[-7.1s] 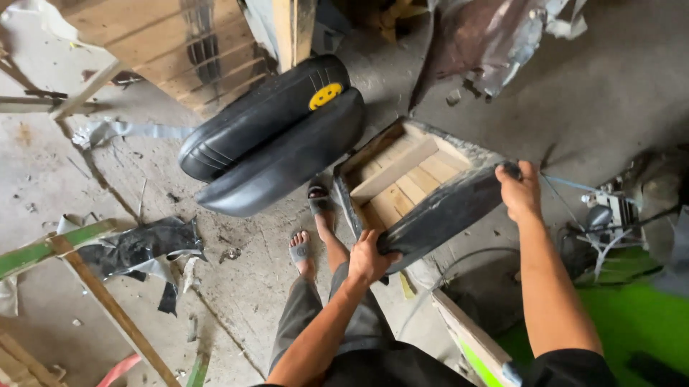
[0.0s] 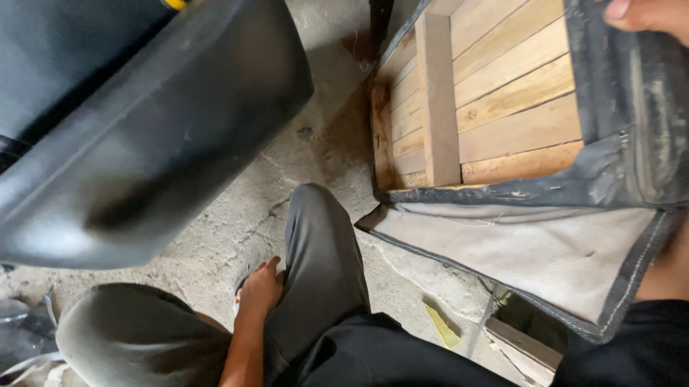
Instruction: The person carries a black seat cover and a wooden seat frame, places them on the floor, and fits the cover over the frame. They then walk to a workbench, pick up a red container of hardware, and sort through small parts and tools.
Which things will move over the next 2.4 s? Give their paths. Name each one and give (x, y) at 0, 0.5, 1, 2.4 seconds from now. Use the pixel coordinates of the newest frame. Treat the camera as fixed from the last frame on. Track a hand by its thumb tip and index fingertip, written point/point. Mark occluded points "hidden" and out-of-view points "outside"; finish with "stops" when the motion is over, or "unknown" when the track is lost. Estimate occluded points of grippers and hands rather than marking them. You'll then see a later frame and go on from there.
black upholstered seat with wooden frame: hidden (530, 109) (511, 105) (289, 39)
left hand: (282, 273)/(279, 259) (279, 271)/(278, 255) (269, 260)/(266, 248) (268, 148)/(247, 124)

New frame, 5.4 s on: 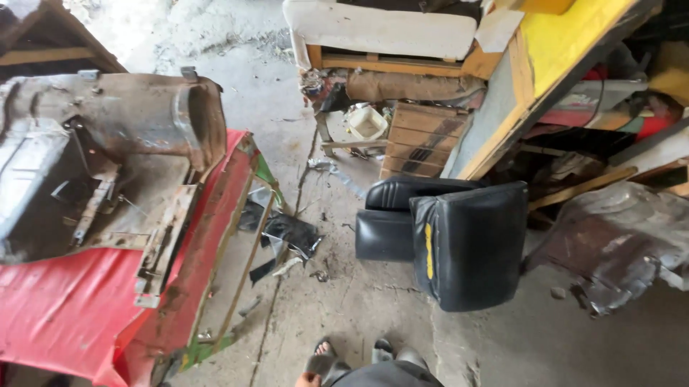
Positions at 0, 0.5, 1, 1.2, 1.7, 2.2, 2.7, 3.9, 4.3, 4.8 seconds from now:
red plastic hardware container: hidden outside outside outside outside outside outside (262, 208) (195, 361) outside
white and blue 1010J staple box: hidden outside outside outside outside outside outside (263, 202) (187, 362) outside

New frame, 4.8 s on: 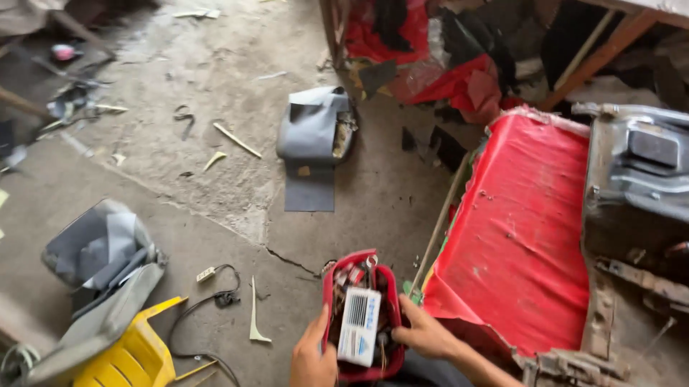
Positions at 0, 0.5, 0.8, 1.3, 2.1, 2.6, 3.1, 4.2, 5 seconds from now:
red plastic hardware container: (362, 316) (386, 180) (410, 79) outside outside stops
white and blue 1010J staple box: (358, 326) (379, 170) (406, 63) outside outside outside outside stops
left hand: (324, 344)/(327, 301) (342, 156)/(370, 136) (375, 59)/(393, 46) outside outside outside outside outside outside
right hand: (395, 329)/(384, 307) (393, 197)/(400, 183) (426, 81)/(427, 76) outside outside outside outside outside outside

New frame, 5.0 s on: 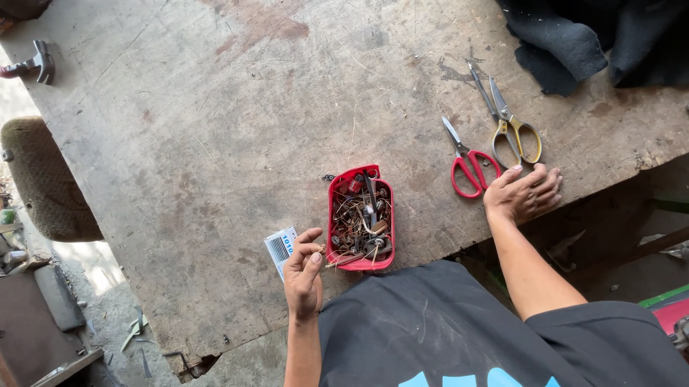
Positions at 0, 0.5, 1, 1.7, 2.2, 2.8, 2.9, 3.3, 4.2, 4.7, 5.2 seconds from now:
small black hardware part: hidden hidden hidden hidden hidden hidden hidden hidden (345, 240) (333, 225) (349, 203)
left hand: (319, 253)/(325, 255) (329, 281)/(326, 289) (317, 273)/(309, 275) (354, 245)/(341, 231) (375, 252)/(364, 236) (365, 245)/(335, 233) (358, 243)/(339, 234) (363, 247)/(350, 233) (352, 239)/(341, 246) (330, 231)/(324, 234) (341, 264)/(334, 276)

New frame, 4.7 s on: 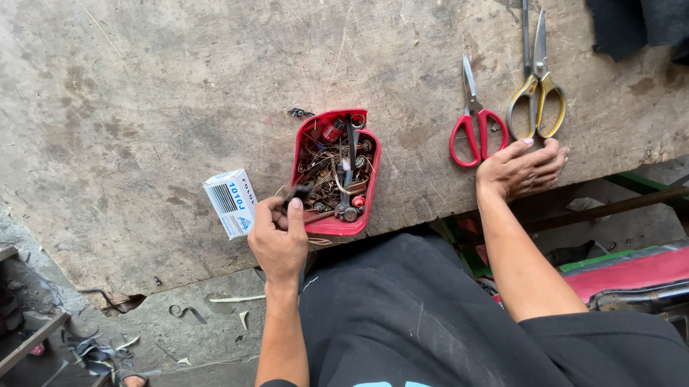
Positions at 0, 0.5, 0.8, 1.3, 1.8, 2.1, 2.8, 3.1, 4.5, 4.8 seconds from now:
small black hardware part: (298, 193) (322, 166) stops
small dark metal bolts: hidden hidden hidden hidden (340, 227) (337, 212) (357, 224) (400, 207) (409, 202) (411, 200)
left hand: (293, 200)/(284, 201) (302, 231)/(292, 243) (302, 225)/(292, 216) (336, 202)/(331, 196) (342, 231)/(335, 217) (332, 223)/(329, 210) (352, 227)/(348, 215) (356, 212)/(362, 200) (298, 230)/(287, 227) (311, 230)/(301, 238)
right hand: (529, 143)/(551, 141) (531, 143)/(550, 142) (529, 144)/(548, 144) (459, 157)/(470, 146) (379, 188)/(352, 203) (389, 180)/(366, 196) (394, 185)/(366, 199) (410, 180)/(385, 190) (409, 178)/(394, 189) (410, 177)/(396, 186)

